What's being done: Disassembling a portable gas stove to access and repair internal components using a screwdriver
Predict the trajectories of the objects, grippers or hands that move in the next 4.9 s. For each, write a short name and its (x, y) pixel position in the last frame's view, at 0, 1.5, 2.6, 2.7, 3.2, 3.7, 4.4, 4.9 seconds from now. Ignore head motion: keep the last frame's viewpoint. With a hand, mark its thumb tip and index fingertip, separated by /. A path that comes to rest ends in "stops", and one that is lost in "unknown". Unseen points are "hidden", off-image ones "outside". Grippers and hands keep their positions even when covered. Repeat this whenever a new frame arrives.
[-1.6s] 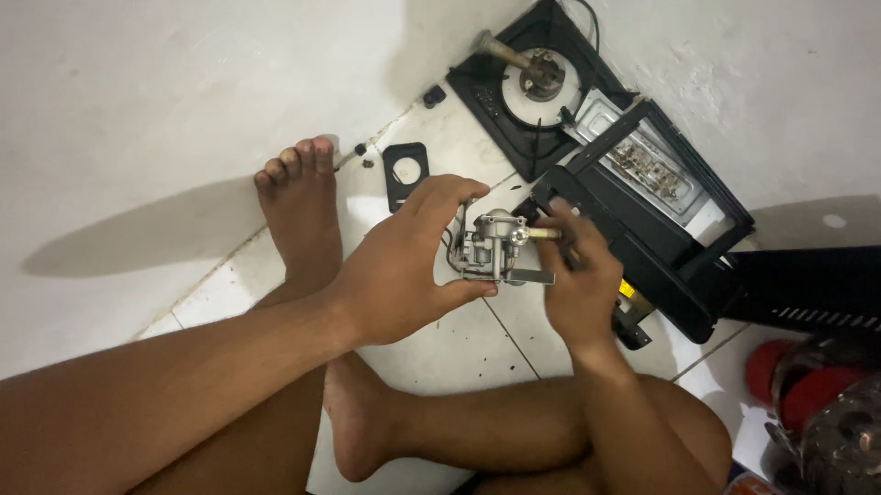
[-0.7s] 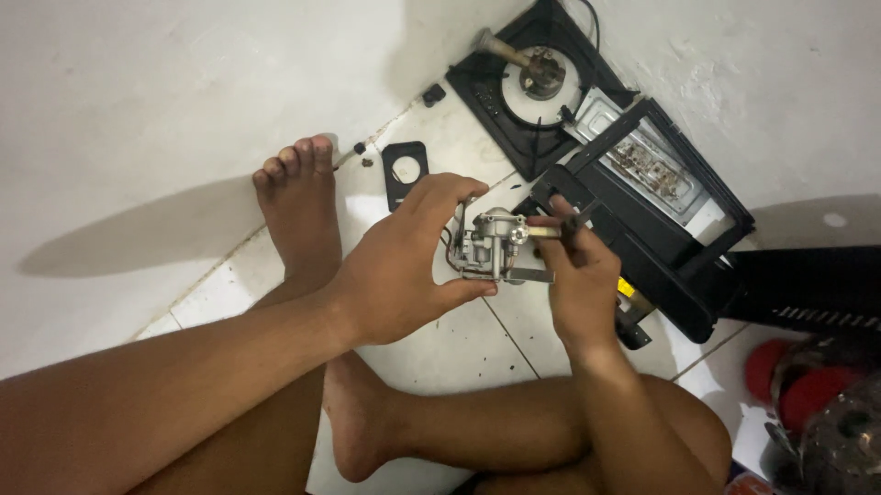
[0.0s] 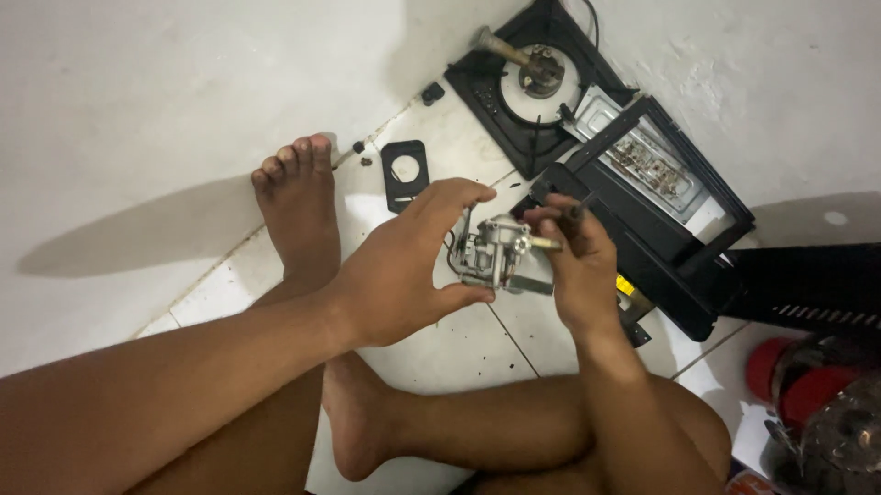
metal gas valve assembly: (493, 253) (486, 228) stops
black-handled screwdriver: (571, 220) (512, 266) (510, 279) stops
round black control knob: hidden hidden hidden hidden (579, 226) (571, 220) (561, 219) (549, 214)
black stove frame with front panel: (639, 247) (639, 247) (639, 247) (639, 247) (651, 236) (655, 240) (671, 253) (671, 253)
left hand: (483, 300)/(489, 192) (360, 213)/(359, 78) (372, 314)/(403, 277) (361, 310)/(389, 275) (339, 313)/(365, 284) (343, 320)/(374, 290) (412, 300)/(435, 277) (502, 277)/(531, 200)
right hand: (543, 229)/(546, 202) (508, 278)/(518, 265) (534, 263)/(533, 256) (573, 250)/(576, 254) (603, 257)/(595, 248) (570, 240)/(576, 230) (586, 220)/(566, 214) (565, 218)/(574, 186)

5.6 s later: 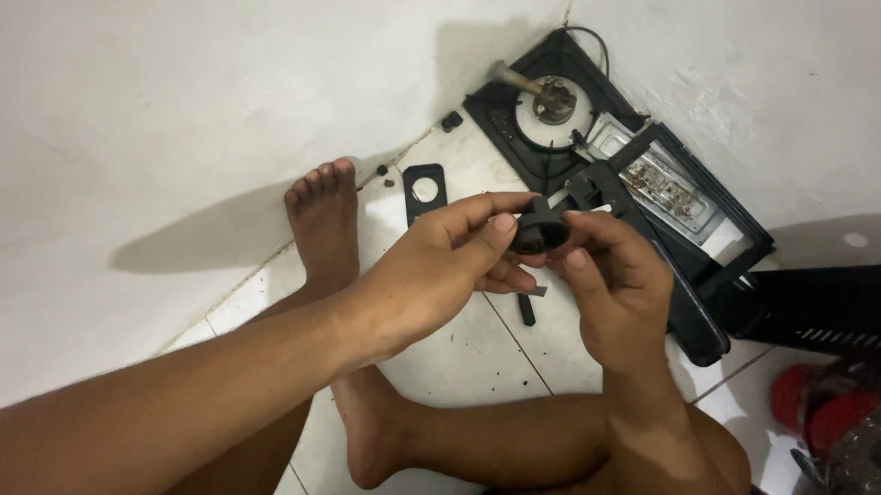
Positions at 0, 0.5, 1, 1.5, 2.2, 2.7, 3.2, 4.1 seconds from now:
round black control knob: (538, 228) (533, 232) (522, 229) (519, 231) (521, 231) (523, 234) (535, 239) (545, 232)
left hand: (504, 222)/(534, 206) (503, 214)/(534, 226) (498, 210)/(521, 233) (509, 217)/(503, 229) (501, 220)/(504, 229) (500, 223)/(510, 239) (505, 239)/(526, 227) (516, 240)/(532, 215)
right hand: (568, 256)/(570, 220) (559, 256)/(565, 217) (549, 255)/(558, 221) (542, 252)/(544, 227) (548, 239)/(549, 221) (551, 241)/(556, 225) (553, 257)/(555, 229) (579, 248)/(587, 205)

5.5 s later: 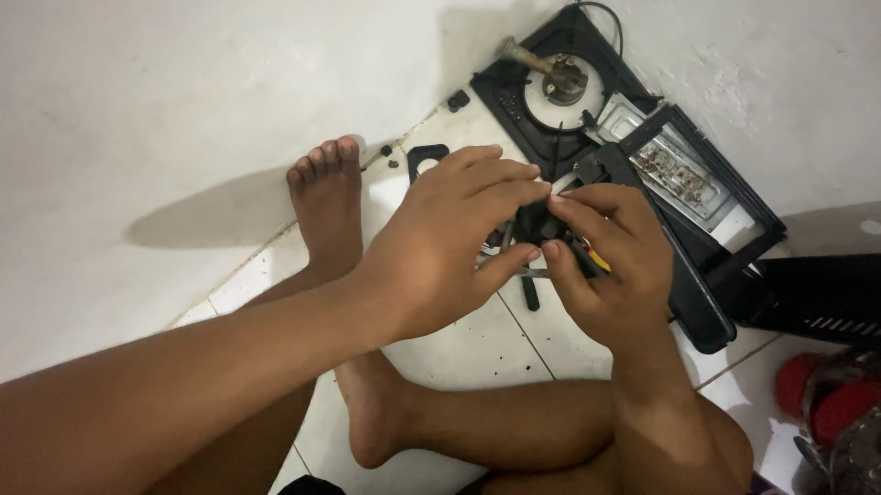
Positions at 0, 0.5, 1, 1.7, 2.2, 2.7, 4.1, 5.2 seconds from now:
metal gas valve assembly: (493, 247) (493, 247) (528, 269) (515, 254) (527, 257) (527, 251) (529, 250) (533, 257)
round black control knob: (537, 223) (534, 226) (535, 231) (511, 213) (503, 216) (493, 214) (492, 207) (506, 230)
left hand: (525, 255)/(541, 193) (520, 260)/(546, 193) (518, 257)/(547, 210) (488, 242)/(524, 183) (483, 243)/(516, 188) (471, 235)/(509, 187) (483, 222)/(507, 174) (510, 209)/(473, 245)
right hand: (547, 242)/(553, 204) (553, 243)/(560, 205) (542, 239)/(537, 204) (527, 250)/(528, 209) (530, 260)/(539, 226) (536, 260)/(546, 227) (539, 264)/(552, 227) (531, 273)/(545, 233)

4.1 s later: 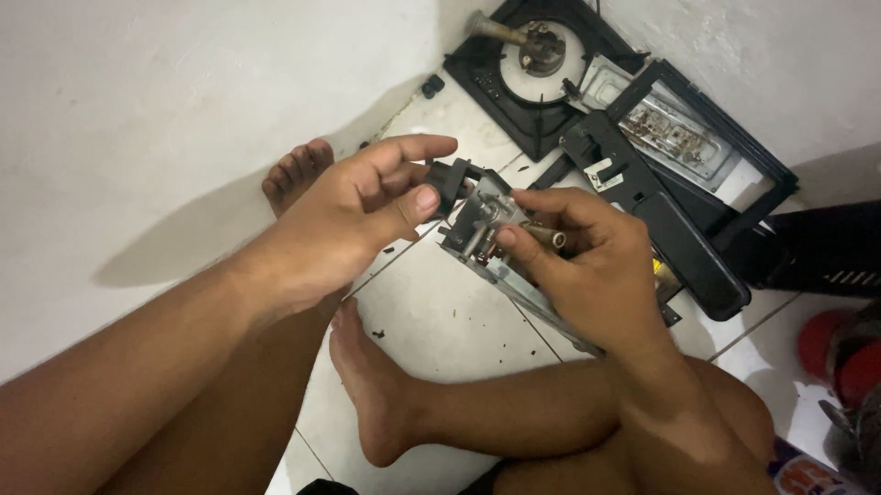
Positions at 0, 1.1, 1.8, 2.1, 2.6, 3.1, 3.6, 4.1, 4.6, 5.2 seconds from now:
metal gas valve assembly: (486, 228) (491, 234) (479, 241) (476, 249) (485, 263) (480, 241) (461, 229) (488, 249) (487, 256) (482, 258)
round black control knob: (445, 187) (458, 210) (459, 213) (461, 219) (481, 225) (490, 203) (490, 212) stops
left hand: (433, 204)/(459, 151) (459, 187)/(427, 229) (471, 195)/(422, 213) (476, 201)/(433, 221) (502, 230)/(448, 230) (495, 218)/(464, 220) (480, 248)/(485, 182) (486, 245)/(488, 203) (474, 242)/(488, 214) (477, 243)/(473, 207)
right hand: (503, 241)/(514, 202) (496, 252)/(506, 208) (477, 250)/(499, 203) (471, 251)/(497, 207) (490, 257)/(515, 230) (493, 225)/(503, 194) (501, 228)/(500, 195) (513, 233)/(506, 200) (502, 233)/(496, 204) (566, 220)/(556, 193)

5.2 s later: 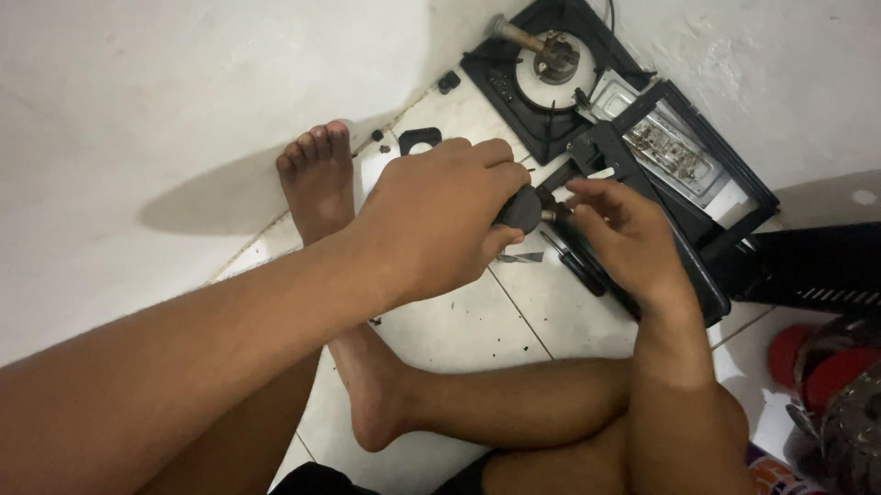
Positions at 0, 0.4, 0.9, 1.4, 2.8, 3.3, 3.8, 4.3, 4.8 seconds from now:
metal gas valve assembly: (512, 247) (516, 248) (518, 252) (481, 252) (483, 226) (481, 228) (480, 231) (493, 196) (522, 176)
black-handled screwdriver: hidden hidden hidden (524, 241) (536, 282) (531, 283) (530, 281) (558, 287) (568, 313)
round black control knob: (519, 209) (519, 209) (520, 217) (501, 238) (489, 240) (490, 241) (494, 242) (505, 184) (541, 199)
left hand: (504, 233)/(502, 197) (509, 232)/(502, 190) (505, 242)/(516, 191) (482, 262)/(515, 221) (474, 282)/(504, 221) (479, 284)/(510, 228) (482, 287)/(514, 230) (485, 222)/(524, 159) (542, 257)/(540, 191)
right hand: (579, 218)/(571, 191) (553, 251)/(554, 234) (536, 262)/(538, 260) (526, 249)/(513, 245) (543, 298)/(518, 271) (539, 297)/(519, 277) (536, 292)/(521, 281) (576, 259)/(572, 252) (624, 286)/(616, 283)

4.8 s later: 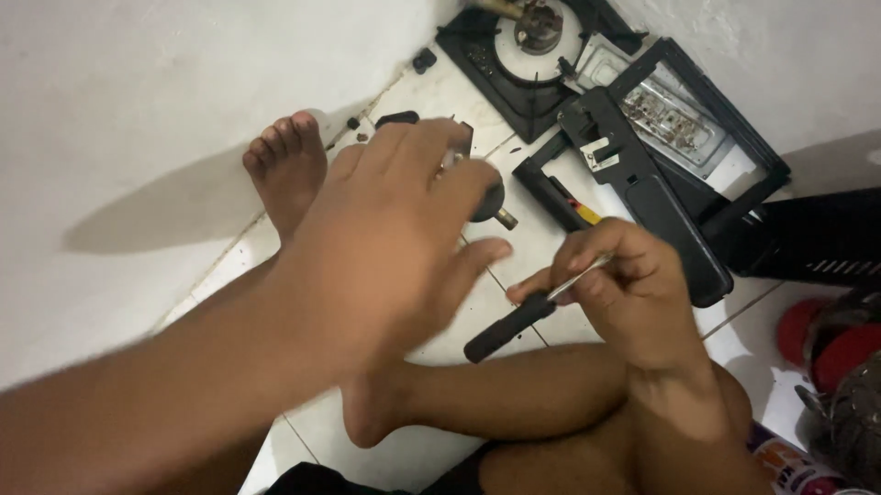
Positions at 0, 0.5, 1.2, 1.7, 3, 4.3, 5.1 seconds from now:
metal gas valve assembly: (454, 168) (454, 168) (454, 168) (438, 192) (444, 162) stops
black-handled screwdriver: (529, 313) (514, 280) (583, 283) (514, 231) (520, 261) (530, 261) (534, 264)
round black control knob: (487, 201) (487, 201) (487, 201) (471, 194) (454, 192) stops
left hand: (495, 256)/(487, 186) (500, 297)/(482, 280) (531, 318)/(518, 309) (461, 225)/(452, 183) (470, 221)/(457, 158) (475, 222)/(465, 164) (473, 219)/(459, 159)
right hand: (585, 283)/(579, 278) (556, 270)/(563, 265) (674, 226)/(634, 247) (515, 241)/(488, 213) (501, 262)/(482, 238) (512, 262)/(504, 247) (506, 259)/(502, 243)

